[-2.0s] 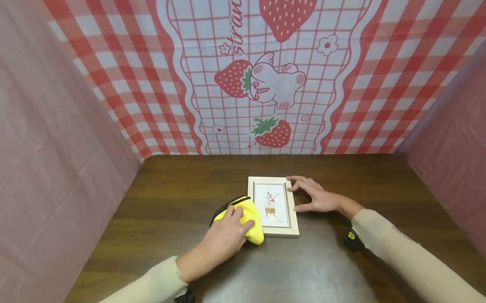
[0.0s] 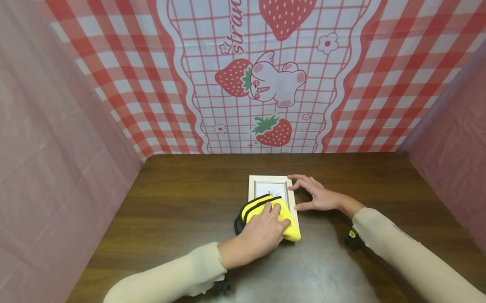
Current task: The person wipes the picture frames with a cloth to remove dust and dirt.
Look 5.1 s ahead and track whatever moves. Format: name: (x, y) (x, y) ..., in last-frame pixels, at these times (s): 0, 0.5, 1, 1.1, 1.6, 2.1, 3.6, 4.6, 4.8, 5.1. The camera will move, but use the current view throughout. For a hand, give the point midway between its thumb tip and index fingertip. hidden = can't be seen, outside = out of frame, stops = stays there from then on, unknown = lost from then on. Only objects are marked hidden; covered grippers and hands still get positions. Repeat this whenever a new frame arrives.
yellow cloth with black trim: (269, 215) (254, 214) (249, 213) (250, 210) (246, 192) (244, 177) (262, 160) stops
left hand: (289, 228) (268, 227) (262, 222) (259, 218) (251, 196) (249, 177) (266, 160) (276, 168) stops

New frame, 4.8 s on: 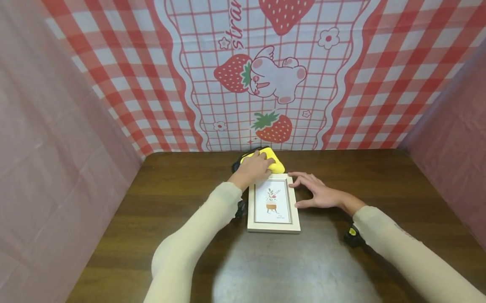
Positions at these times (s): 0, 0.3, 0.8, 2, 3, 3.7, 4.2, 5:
left hand: (277, 166) (276, 165) (276, 166) (252, 187) (256, 212) (258, 217) stops
right hand: (297, 197) (297, 197) (295, 195) (296, 182) (281, 168) (269, 165) (264, 165) (257, 171)

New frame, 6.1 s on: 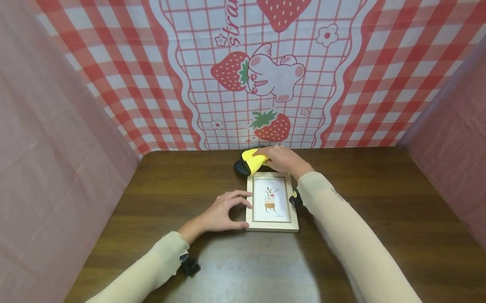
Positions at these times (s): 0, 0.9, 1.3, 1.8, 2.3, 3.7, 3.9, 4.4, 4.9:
yellow cloth with black trim: (253, 161) (284, 157) (296, 157) (294, 167) (292, 174) (295, 191) (298, 200) (299, 210) (299, 207)
right hand: (263, 159) (292, 153) (304, 153) (301, 165) (297, 179) (301, 202) (303, 211) (304, 222) (304, 219)

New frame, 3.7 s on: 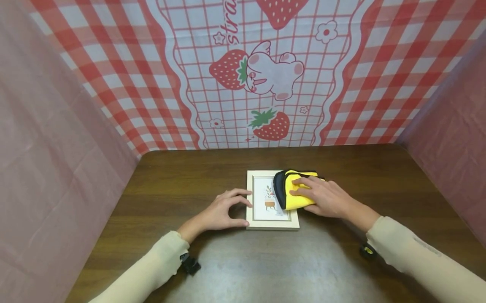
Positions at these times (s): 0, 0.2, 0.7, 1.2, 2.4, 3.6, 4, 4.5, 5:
yellow cloth with black trim: (295, 189) (298, 198) (299, 209) (299, 206) (292, 180) (300, 210) (300, 212) (298, 204) (292, 185)
right hand: (301, 200) (303, 209) (305, 220) (304, 217) (297, 188) (304, 222) (304, 225) (302, 216) (297, 195)

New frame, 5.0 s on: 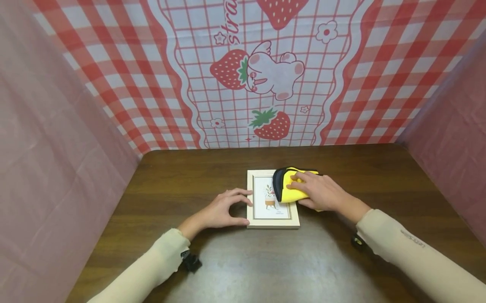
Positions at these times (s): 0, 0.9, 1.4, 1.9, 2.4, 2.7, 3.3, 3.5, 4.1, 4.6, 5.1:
yellow cloth with black trim: (292, 184) (299, 173) (301, 185) (295, 196) (292, 196) (290, 192) (288, 179) (288, 175) (288, 173) (291, 181) (293, 195)
right hand: (298, 194) (305, 173) (305, 186) (298, 198) (297, 197) (295, 193) (292, 177) (291, 172) (291, 171) (292, 180) (295, 194)

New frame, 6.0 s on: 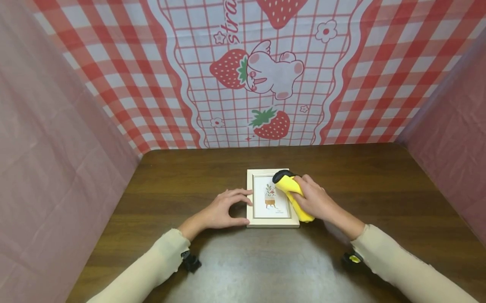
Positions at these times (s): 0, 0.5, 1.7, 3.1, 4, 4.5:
yellow cloth with black trim: (291, 189) (290, 177) (291, 185) (302, 173) (282, 171) (285, 173)
right hand: (294, 187) (292, 174) (294, 185) (305, 171) (290, 172) (289, 176)

